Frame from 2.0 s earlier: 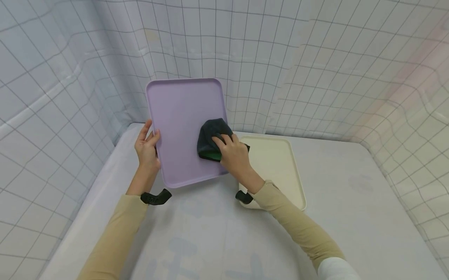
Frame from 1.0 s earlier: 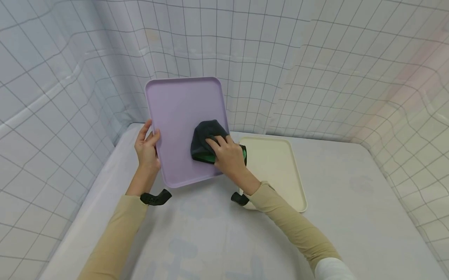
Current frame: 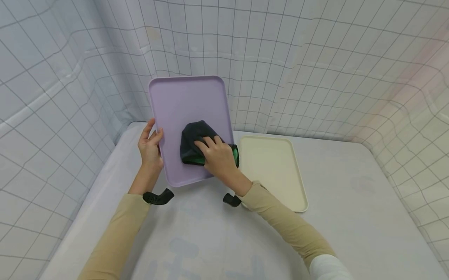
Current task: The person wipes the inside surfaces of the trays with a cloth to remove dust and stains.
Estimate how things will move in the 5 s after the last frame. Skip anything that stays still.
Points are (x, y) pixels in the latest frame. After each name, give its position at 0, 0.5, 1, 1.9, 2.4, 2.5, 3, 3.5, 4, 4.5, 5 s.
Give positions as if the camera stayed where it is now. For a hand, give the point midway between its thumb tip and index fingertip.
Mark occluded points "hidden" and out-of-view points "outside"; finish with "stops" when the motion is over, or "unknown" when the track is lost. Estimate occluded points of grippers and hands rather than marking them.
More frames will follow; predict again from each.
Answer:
dark gray and green cloth: (201, 144) (197, 144) (192, 144) (188, 146) (188, 148) (188, 149) (188, 153) (188, 157) (187, 160) (189, 164) (194, 164)
right hand: (196, 145) (191, 145) (185, 145) (179, 147) (179, 150) (179, 151) (178, 156) (178, 159) (178, 162) (181, 165) (186, 164)

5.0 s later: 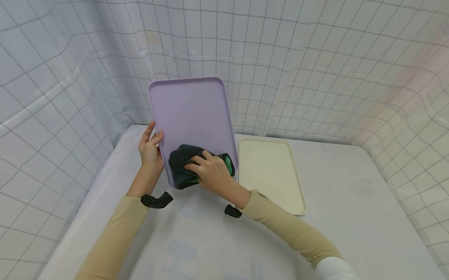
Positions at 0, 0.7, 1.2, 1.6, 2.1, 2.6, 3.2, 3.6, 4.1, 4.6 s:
dark gray and green cloth: (192, 166) (192, 166) (189, 166) (195, 167) (198, 167) (204, 166) (211, 165) (216, 165) (219, 165) (220, 165)
right hand: (185, 167) (183, 166) (180, 169) (187, 168) (193, 167) (198, 168) (206, 166) (211, 165) (214, 166) (216, 165)

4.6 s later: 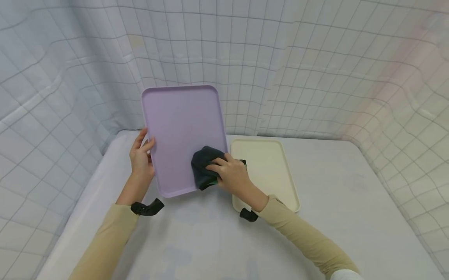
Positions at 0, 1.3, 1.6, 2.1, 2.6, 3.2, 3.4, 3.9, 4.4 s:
dark gray and green cloth: (211, 167) (217, 166) (218, 168) (215, 172) (211, 177) (207, 177) (205, 177) (199, 179) (195, 182)
right hand: (206, 168) (211, 167) (211, 169) (207, 173) (202, 178) (198, 179) (196, 178) (190, 181) (186, 182)

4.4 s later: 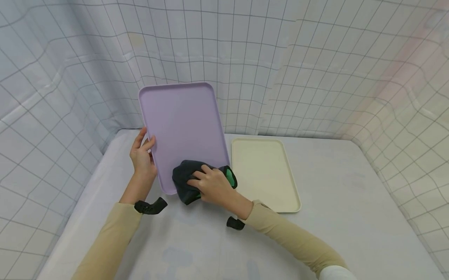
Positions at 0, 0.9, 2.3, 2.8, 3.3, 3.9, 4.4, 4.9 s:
purple tray: (184, 137) (187, 136) (184, 137) (182, 138) (180, 139) (179, 140) (181, 143) (183, 146)
dark gray and green cloth: (196, 181) (189, 183) (198, 183) (208, 181) (213, 178) (219, 177) (223, 178) (233, 176)
right hand: (187, 181) (179, 185) (190, 183) (202, 180) (208, 178) (214, 178) (218, 179) (230, 177)

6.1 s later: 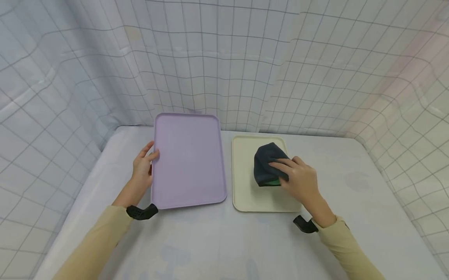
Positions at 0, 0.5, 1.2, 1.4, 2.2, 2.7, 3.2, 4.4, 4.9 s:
purple tray: (188, 160) (192, 163) (191, 167) (190, 167) (188, 169) (185, 169) stops
dark gray and green cloth: (272, 165) (284, 169) (289, 172) (289, 172) (292, 174) (292, 175) (292, 175) (288, 174) (285, 170)
left hand: (151, 145) (157, 145) (158, 151) (159, 154) (155, 158) (151, 158) (149, 158) (181, 154) (209, 157)
right hand: (270, 168) (282, 173) (288, 175) (288, 175) (290, 176) (290, 177) (290, 179) (287, 176) (284, 172)

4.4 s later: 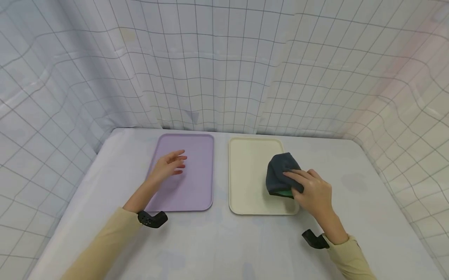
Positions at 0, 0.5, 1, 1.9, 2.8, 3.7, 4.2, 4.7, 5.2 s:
cream tray: (262, 175) (262, 175) (262, 175) (262, 175) (265, 174) (266, 171) (265, 167) (264, 164) (264, 161)
dark gray and green cloth: (285, 176) (282, 171) (281, 170) (282, 171) (284, 171) (284, 164) (280, 157) (271, 143) (262, 134)
left hand: (177, 156) (205, 158) (220, 159) (221, 166) (228, 159) (231, 158) (229, 157) (228, 154) (227, 152)
right hand: (284, 178) (281, 174) (280, 171) (282, 173) (284, 173) (284, 166) (280, 158) (271, 144) (261, 136)

